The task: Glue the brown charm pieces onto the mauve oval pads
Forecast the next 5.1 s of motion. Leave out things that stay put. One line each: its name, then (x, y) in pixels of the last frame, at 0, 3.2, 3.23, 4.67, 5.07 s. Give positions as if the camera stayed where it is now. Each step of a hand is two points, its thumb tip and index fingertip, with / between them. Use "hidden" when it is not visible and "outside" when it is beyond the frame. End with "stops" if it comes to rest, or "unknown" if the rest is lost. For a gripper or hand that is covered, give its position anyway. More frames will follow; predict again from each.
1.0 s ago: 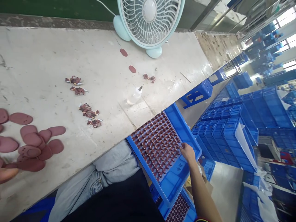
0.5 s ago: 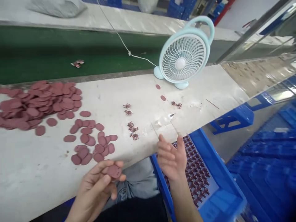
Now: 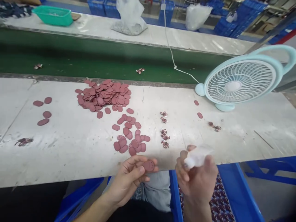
clear glue bottle: (198, 157) (179, 135) (179, 135) hidden (181, 182)
mauve oval pad: (148, 165) hidden hidden (156, 177) (154, 176)
left hand: (145, 166)/(147, 160) (128, 160)/(136, 148) (128, 160)/(136, 148) (154, 178)/(158, 169) (153, 177)/(157, 168)
right hand: (206, 154)/(190, 149) (123, 89)/(125, 87) (129, 93)/(131, 90) unknown

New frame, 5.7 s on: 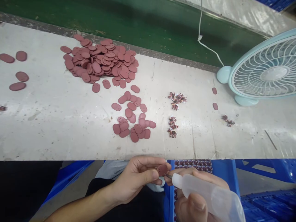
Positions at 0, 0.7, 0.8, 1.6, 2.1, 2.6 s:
clear glue bottle: (208, 196) (226, 163) (223, 146) (216, 135) stops
mauve oval pad: (162, 170) (163, 170) (163, 172) (151, 164) (155, 165) (158, 170)
brown charm piece: (172, 134) (172, 134) (172, 134) (171, 139) (172, 176) (162, 168)
left hand: (161, 172)/(166, 162) (162, 173)/(168, 164) (161, 174)/(167, 164) (149, 165)/(154, 156) (153, 169)/(155, 160) (158, 175)/(154, 172)
right hand: (201, 192)/(201, 175) (231, 162)/(216, 149) (229, 145)/(217, 135) (172, 142)/(170, 136) (171, 175)/(172, 169) (163, 177)/(163, 171)

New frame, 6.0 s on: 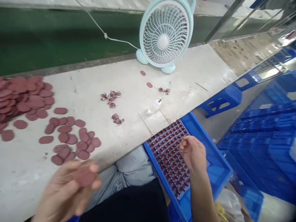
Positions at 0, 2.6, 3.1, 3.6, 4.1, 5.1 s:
clear glue bottle: (153, 109) (157, 131) (150, 120) (142, 107) stops
mauve oval pad: (85, 178) (106, 160) (86, 157) (81, 158) (79, 162) (77, 171)
left hand: (86, 176)/(87, 161) (103, 165)/(105, 155) (82, 163)/(85, 153) (71, 165)/(83, 152) unknown
right hand: (188, 137)/(181, 138) (152, 132)/(144, 129) (162, 103)/(153, 101) outside (14, 62)/(17, 56) (118, 131)/(116, 132)

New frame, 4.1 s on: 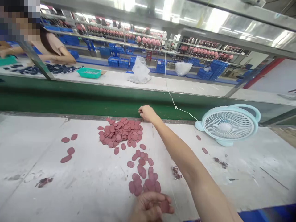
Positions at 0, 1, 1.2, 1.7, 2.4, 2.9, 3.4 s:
mauve oval pad: (164, 208) (162, 217) (162, 218) (165, 219) outside outside outside
brown charm piece: (178, 176) (176, 182) (181, 190) (183, 192) outside outside (179, 220)
right hand: (140, 117)/(141, 113) (181, 189)/(177, 188) (189, 198)/(179, 190) (183, 193)/(185, 194) outside outside outside/(180, 221)

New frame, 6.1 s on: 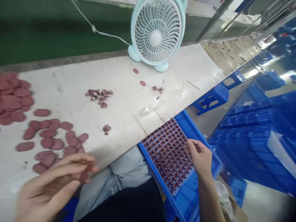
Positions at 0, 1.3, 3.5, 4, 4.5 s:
clear glue bottle: (150, 106) (140, 138) hidden hidden (144, 110)
mauve oval pad: (86, 172) (101, 162) (99, 166) (97, 167) (82, 168)
left hand: (80, 171)/(80, 167) (97, 163)/(101, 155) (96, 170)/(97, 158) (95, 170)/(95, 159) (79, 174)/(78, 162)
right hand: (187, 141)/(185, 141) (137, 135)/(128, 136) unknown

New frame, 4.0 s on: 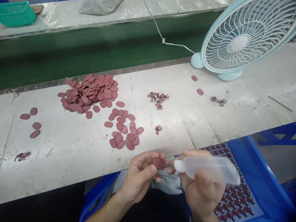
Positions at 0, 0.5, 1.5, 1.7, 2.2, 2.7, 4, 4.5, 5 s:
mauve oval pad: (159, 163) (147, 159) (148, 160) (148, 162) (149, 160) (151, 160) (274, 218) hidden hidden
brown charm piece: (159, 129) (159, 129) (153, 160) (152, 160) (152, 157) (153, 156) (275, 218) hidden hidden
left hand: (157, 166)/(158, 155) (145, 162)/(145, 152) (146, 167)/(144, 156) (147, 168)/(145, 165) (146, 167)/(146, 168) (149, 166)/(149, 167) unknown

